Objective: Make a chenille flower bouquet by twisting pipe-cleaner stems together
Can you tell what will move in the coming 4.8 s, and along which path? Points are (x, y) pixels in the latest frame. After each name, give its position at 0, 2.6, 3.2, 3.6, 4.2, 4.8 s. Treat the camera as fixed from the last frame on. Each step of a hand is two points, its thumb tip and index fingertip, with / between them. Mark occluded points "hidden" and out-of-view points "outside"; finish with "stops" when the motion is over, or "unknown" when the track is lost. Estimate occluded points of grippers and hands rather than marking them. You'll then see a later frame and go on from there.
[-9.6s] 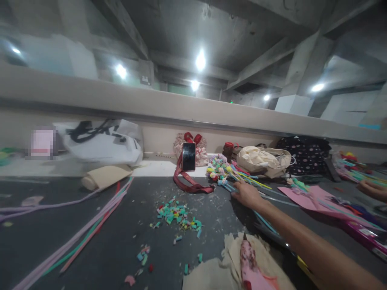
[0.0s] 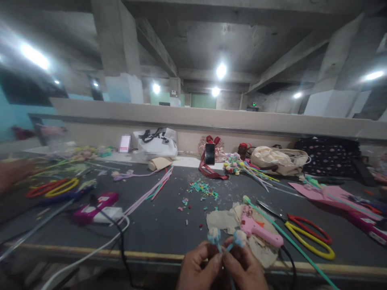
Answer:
blue-stemmed chenille flower bunch: (225, 251) (225, 252) (221, 250) (217, 250) (217, 253) (219, 254)
left hand: (227, 257)/(228, 255) (224, 257)/(219, 264) (220, 253)/(219, 257) (217, 249)/(214, 254) (216, 257)/(213, 265) (218, 255)/(218, 258)

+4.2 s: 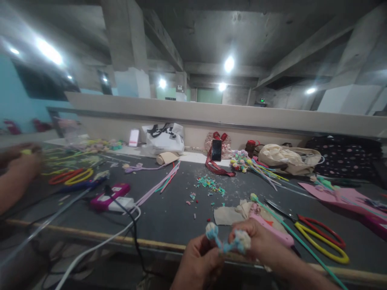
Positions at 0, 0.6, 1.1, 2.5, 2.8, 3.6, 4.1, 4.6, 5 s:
blue-stemmed chenille flower bunch: (226, 247) (227, 248) (239, 273) (241, 257) (234, 247) (239, 250) (237, 252) (238, 258) (236, 260)
left hand: (225, 251)/(222, 258) (226, 249)/(226, 251) (230, 271)/(236, 286) (234, 252)/(233, 271) (229, 246)/(229, 254) (237, 254)/(229, 253) (234, 253)/(231, 256) (236, 258)/(234, 253) (236, 261)/(235, 264)
right hand: (229, 245)/(231, 256) (229, 258)/(229, 269) (237, 250)/(235, 254) (240, 262)/(240, 279) (239, 260)/(232, 267) (237, 250)/(233, 252) (237, 252)/(239, 266) (238, 257)/(237, 262) (238, 261)/(237, 274)

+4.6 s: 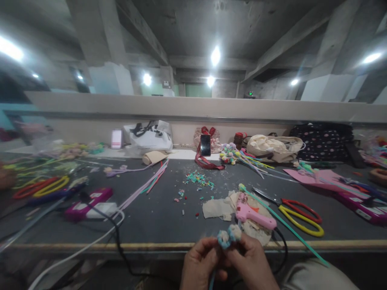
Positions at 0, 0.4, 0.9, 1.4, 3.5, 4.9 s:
blue-stemmed chenille flower bunch: (224, 248) (221, 251) (221, 251) (223, 253) (221, 250) (212, 241)
left hand: (222, 249)/(221, 244) (222, 252)/(221, 255) (223, 248)/(220, 240) (225, 249)/(223, 249) (220, 244)/(217, 259) (215, 241)/(214, 251)
right hand: (224, 247)/(223, 252) (222, 251)/(222, 264) (226, 246)/(224, 256) (229, 245)/(227, 256) unknown

